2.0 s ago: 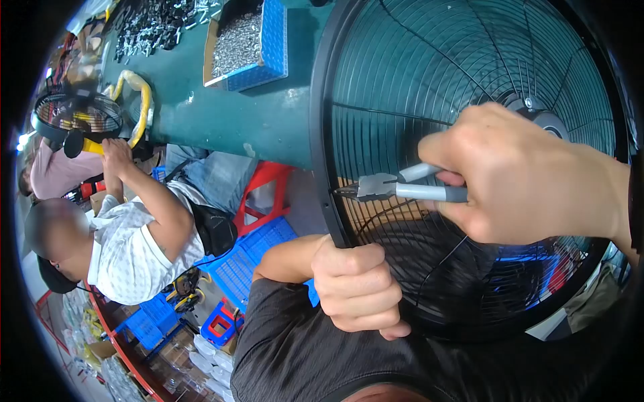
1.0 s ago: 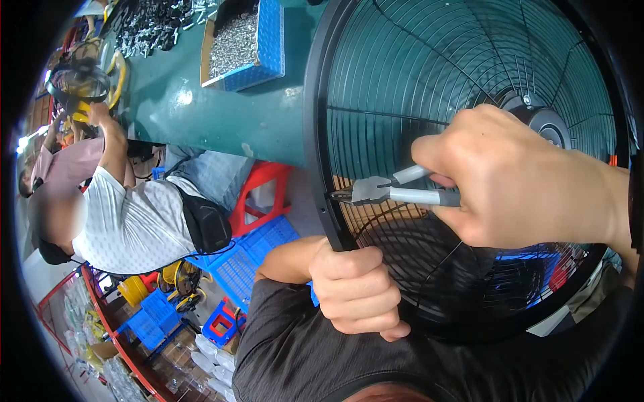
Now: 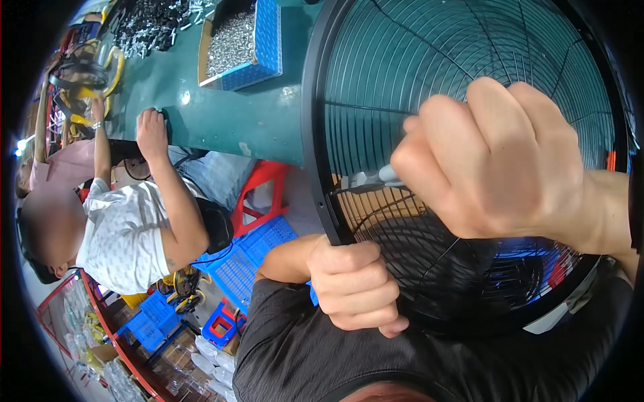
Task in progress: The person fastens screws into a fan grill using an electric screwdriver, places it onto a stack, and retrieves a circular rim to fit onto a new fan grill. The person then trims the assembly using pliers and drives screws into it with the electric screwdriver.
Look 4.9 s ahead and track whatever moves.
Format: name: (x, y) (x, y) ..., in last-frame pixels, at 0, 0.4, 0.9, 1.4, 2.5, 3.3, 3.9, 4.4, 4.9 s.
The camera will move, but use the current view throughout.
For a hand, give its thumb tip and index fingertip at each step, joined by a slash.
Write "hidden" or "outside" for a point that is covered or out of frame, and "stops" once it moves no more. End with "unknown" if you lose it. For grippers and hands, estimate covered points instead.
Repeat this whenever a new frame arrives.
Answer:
black wire fan grill with motor: (468, 149) (454, 106) (474, 124) (461, 113) hidden (497, 121) (467, 80) (462, 68) (462, 68)
gray-handled pliers: (384, 176) (375, 158) (339, 41) (197, 114) (225, 111) stops
left hand: (406, 318)/(369, 289) (375, 290)/(332, 256) (393, 323)/(352, 271) (327, 311)/(300, 273) unknown
right hand: (434, 117)/(459, 133) (426, 188)/(457, 165) (388, 2)/outside (179, 137)/(163, 105) unknown

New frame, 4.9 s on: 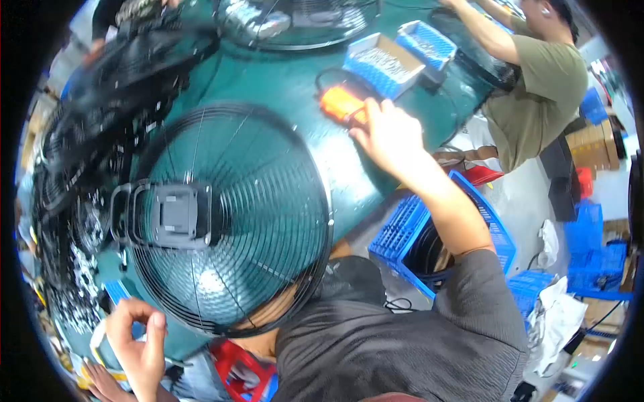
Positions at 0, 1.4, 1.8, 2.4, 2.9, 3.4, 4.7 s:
black wire fan grill with motor: (229, 219) (229, 219) (229, 219) (229, 219) (229, 219) (229, 219) (250, 242)
orange and black electric screwdriver: (347, 109) (409, 128) (409, 129) (441, 141) (366, 400) (321, 375) (277, 361)
left hand: (158, 314)/(151, 323) (413, 48)/(414, 48) (423, 28)/(419, 24) (284, 326)/(279, 317) (289, 370)/(289, 363) (290, 359)/(286, 353) (282, 316)/(242, 308)
right hand: (355, 133)/(371, 107) (410, 133)/(388, 130) (406, 132)/(387, 128) (426, 158)/(409, 119) outside/(395, 374) outside/(322, 371) (287, 397)/(261, 380)

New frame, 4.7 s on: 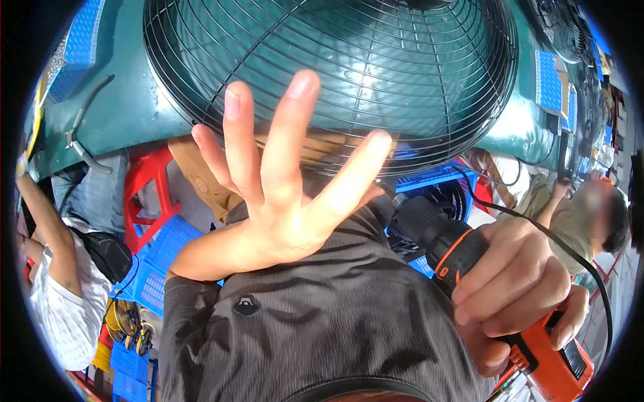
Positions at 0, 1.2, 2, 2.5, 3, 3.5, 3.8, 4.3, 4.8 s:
black wire fan grill with motor: (332, 55) (362, 62) (359, 56) (338, 39) outside stops
orange and black electric screwdriver: (498, 296) (454, 289) (494, 281) (521, 167) (560, 93) (588, 170) (589, 176) (591, 190) hidden
left hand: (379, 185)/(373, 129) (332, 172)/(341, 118) (333, 181)/(336, 117) (182, 17)/outside (160, 103)/(103, 70) unknown
right hand: (470, 366)/(558, 337) (428, 370)/(546, 342) (464, 347)/(557, 353) (509, 161)/(509, 136) (573, 75)/(559, 57) (589, 154)/(594, 135) (586, 159)/(595, 147) (591, 177)/(599, 161) unknown

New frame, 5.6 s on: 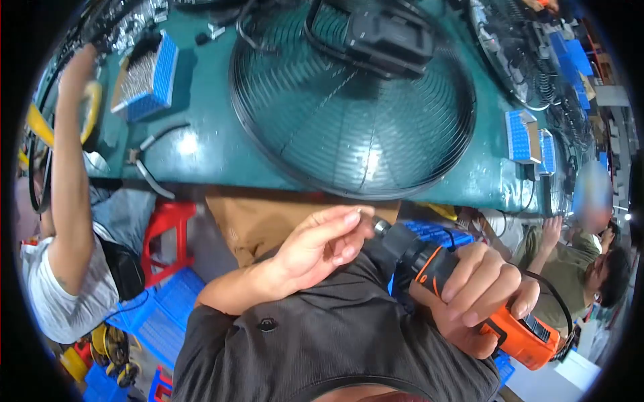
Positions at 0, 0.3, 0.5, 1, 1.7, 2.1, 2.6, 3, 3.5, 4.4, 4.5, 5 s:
black wire fan grill with motor: (354, 92) (354, 92) (354, 92) (354, 92) (355, 120) (357, 119) (351, 111) (355, 102) (355, 105) (350, 86) stops
orange and black electric screwdriver: (473, 294) (446, 263) (438, 241) (412, 188) (377, 179) (354, 185) (440, 200) (467, 209) (495, 135) (516, 224) (519, 231) (524, 233)
small silver screw: (362, 213) (363, 212) (355, 201) (329, 178) (312, 179) (305, 179) (312, 181) (341, 195) hidden hidden hidden hidden
left hand: (346, 210)/(368, 212) (344, 203)/(368, 208) (338, 204)/(363, 203) (330, 226)/(355, 197) (296, 176)/(302, 140) (299, 172)/(302, 138) (298, 177)/(283, 111) (262, 58)/(245, 37) (299, 192)/(259, 143) (138, 83)/(137, 81) (138, 85)/(139, 82) (187, 153)/(184, 139)
right hand: (487, 352)/(526, 304) (459, 320)/(503, 268) (455, 303)/(490, 247) (441, 241)/(452, 158) (386, 229)/(400, 145) (354, 242)/(361, 160) (474, 258)/(488, 183) (453, 207)/(452, 192) (501, 113)/(487, 108) (494, 206)/(516, 187) (491, 209)/(529, 192) (522, 220)/(535, 194)

